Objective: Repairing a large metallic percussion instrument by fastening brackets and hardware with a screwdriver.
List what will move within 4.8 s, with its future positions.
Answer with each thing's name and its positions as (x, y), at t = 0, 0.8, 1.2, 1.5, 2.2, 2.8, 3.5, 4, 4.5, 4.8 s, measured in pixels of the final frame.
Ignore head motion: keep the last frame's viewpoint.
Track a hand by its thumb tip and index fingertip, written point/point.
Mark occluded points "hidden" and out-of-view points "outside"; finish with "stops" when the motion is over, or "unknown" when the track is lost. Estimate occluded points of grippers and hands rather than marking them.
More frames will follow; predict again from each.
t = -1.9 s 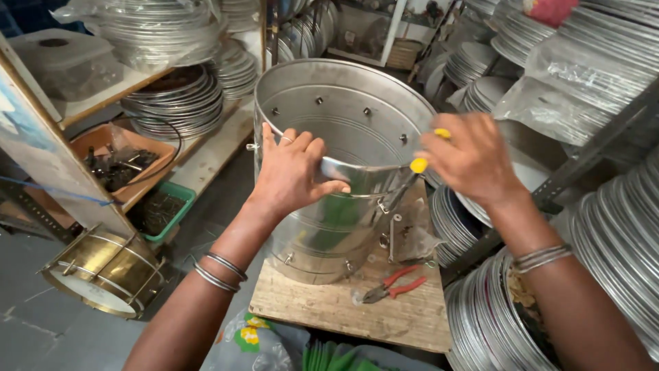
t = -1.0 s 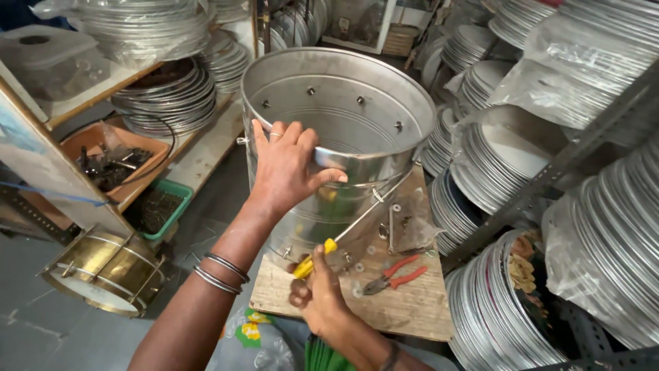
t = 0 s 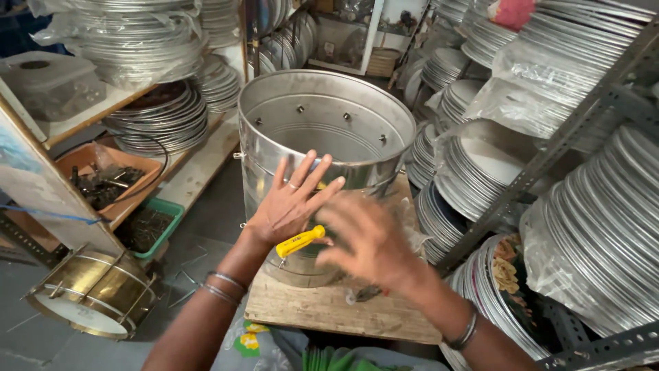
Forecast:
large steel drum shell: (323, 177) (332, 177) (333, 174) (330, 169) (328, 158) (331, 170) (332, 187) (330, 180) (332, 175) (331, 172)
yellow-handled screwdriver: (323, 230) (315, 225) (341, 208) (362, 195) (406, 166) (412, 162) (425, 172) (441, 185) (394, 166) (379, 172)
left hand: (319, 217)/(339, 177) (342, 190)/(362, 160) (345, 187)/(345, 170) (352, 192)/(339, 175) (355, 193)/(333, 180) (360, 188)/(338, 174) (302, 192)/(279, 154) (344, 191)/(313, 169) (351, 189)/(319, 170) (352, 190)/(319, 169)
right hand: (319, 262)/(320, 220) (301, 235)/(285, 224) (307, 201)/(311, 186) (353, 154)/(345, 139) (424, 123)/(412, 112) (430, 114)/(429, 109) unknown

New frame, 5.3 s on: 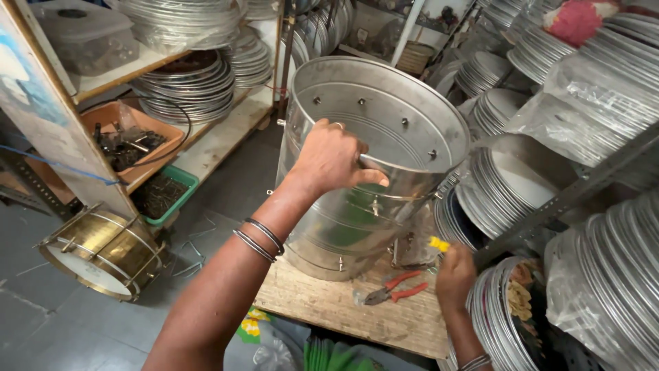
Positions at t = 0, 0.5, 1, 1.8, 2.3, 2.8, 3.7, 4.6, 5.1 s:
yellow-handled screwdriver: (432, 242) (341, 258) (308, 200) (311, 176) (381, 158) (429, 192) (360, 248) (359, 241) (342, 247)
left hand: (385, 187)/(354, 161) (391, 172)/(362, 158) (378, 160)/(367, 130) (285, 165)/(273, 164) (404, 120)/(397, 103) (495, 187)/(497, 147) (380, 286)/(381, 276) (374, 255)/(363, 244) (354, 263)/(352, 264)
right hand: (451, 248)/(447, 248) (326, 267)/(323, 270) (266, 211)/(264, 209) (387, 138)/(387, 126) (427, 157)/(423, 143) (504, 130)/(442, 142) (413, 185)/(415, 163) (402, 171)/(412, 154) (401, 173)/(424, 164)

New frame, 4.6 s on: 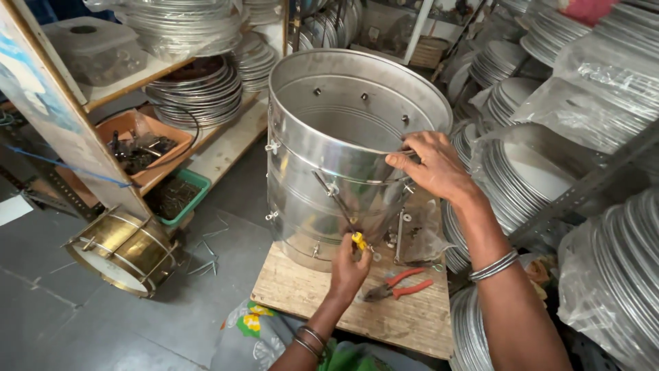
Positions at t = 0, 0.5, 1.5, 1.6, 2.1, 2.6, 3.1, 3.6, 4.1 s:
large steel drum shell: (352, 163) (357, 159) (351, 150) (357, 148) (349, 161) (355, 156) stops
yellow-handled screwdriver: (355, 235) (339, 241) (289, 202) (290, 200) (304, 238) (307, 240) (304, 247) (280, 237) (300, 277)
left hand: (371, 249)/(360, 238) (350, 257)/(349, 258) (283, 218)/(275, 208) (284, 215)/(277, 203) (304, 256)/(297, 245) (320, 248)/(311, 255) (316, 262)/(299, 267) (285, 249)/(275, 250) (303, 287)/(297, 273)
right hand: (390, 162)/(402, 145) (387, 163)/(412, 154) (402, 162)/(421, 156) (417, 165)/(429, 157) (414, 163)/(421, 154) (436, 130)/(446, 124) (450, 136)/(448, 124) (450, 137)/(464, 118) (451, 126)/(454, 109)

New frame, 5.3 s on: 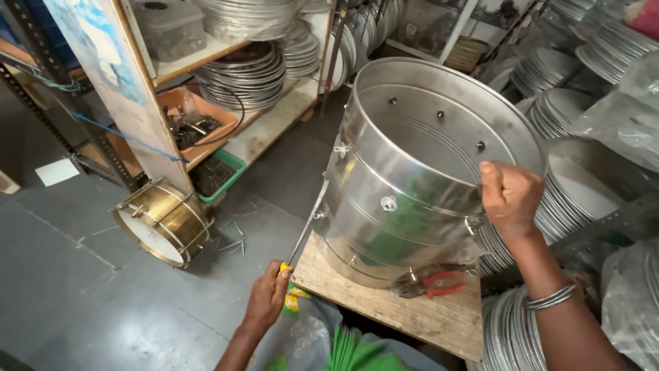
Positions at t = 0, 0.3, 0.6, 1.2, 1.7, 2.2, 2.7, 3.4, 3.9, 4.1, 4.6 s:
yellow-handled screwdriver: (287, 265) (274, 220) (279, 169) (347, 154) (408, 151) (385, 148) (373, 143) (404, 302) (463, 234) (455, 216) (428, 157)
left hand: (286, 270)/(287, 271) (272, 235)/(271, 209) (247, 169)/(279, 149) (318, 149)/(345, 138) (402, 137)/(390, 139) (374, 133)/(369, 137) (365, 152)/(369, 123) (400, 300)/(411, 313) (483, 237)/(505, 240) (476, 209)/(501, 209) (430, 151)/(415, 152)
right hand: (481, 162)/(490, 185) (477, 156)/(489, 179) (477, 158)/(487, 178) (476, 158)/(486, 180) (474, 162)/(488, 184) (473, 164)/(488, 186) (468, 165)/(488, 188) (479, 163)/(487, 184) (471, 162)/(483, 181) (531, 181)/(496, 165) (436, 133)/(428, 112)

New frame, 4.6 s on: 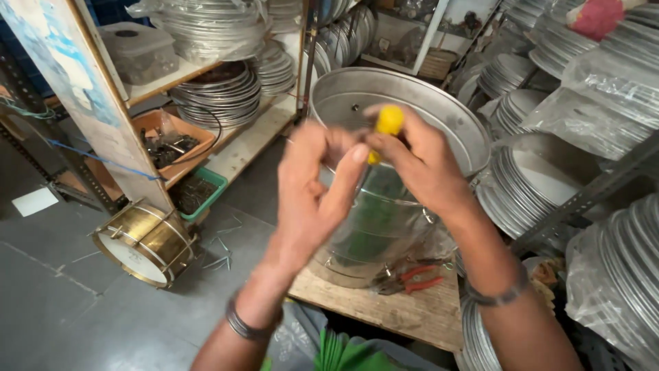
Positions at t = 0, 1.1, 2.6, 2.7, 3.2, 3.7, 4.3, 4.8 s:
yellow-handled screwdriver: (373, 157) (383, 295) (298, 233) (303, 239) (387, 270) (438, 194) (421, 153) (429, 145)
left hand: (361, 148)/(352, 151) (378, 306)/(391, 324) (311, 221)/(317, 223) (315, 225)/(320, 226) (330, 229)/(340, 244) (334, 207)/(337, 207) (338, 213)/(331, 200) (341, 204)/(338, 214)
right hand: (376, 136)/(370, 118) (369, 305)/(367, 304) (308, 260)/(307, 235) (305, 258)/(308, 236) (389, 285)/(388, 280) (462, 197)/(481, 180) (486, 122)/(490, 122) (408, 139)/(407, 127)

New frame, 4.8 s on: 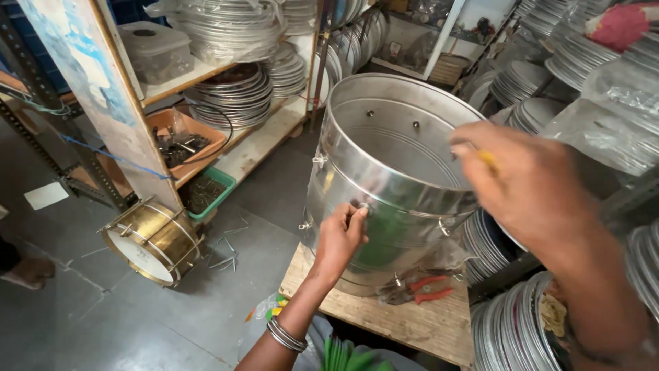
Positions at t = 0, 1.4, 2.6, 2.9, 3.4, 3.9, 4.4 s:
large steel drum shell: (402, 183) (407, 176) (405, 175) (402, 175) (402, 174) (393, 170) (393, 185)
right hand: (460, 150)/(456, 137) (401, 208)/(402, 214) (389, 209)/(392, 214) (389, 205)/(389, 210) (397, 208)/(396, 212) (374, 162)/(372, 165) (480, 143)/(456, 119)

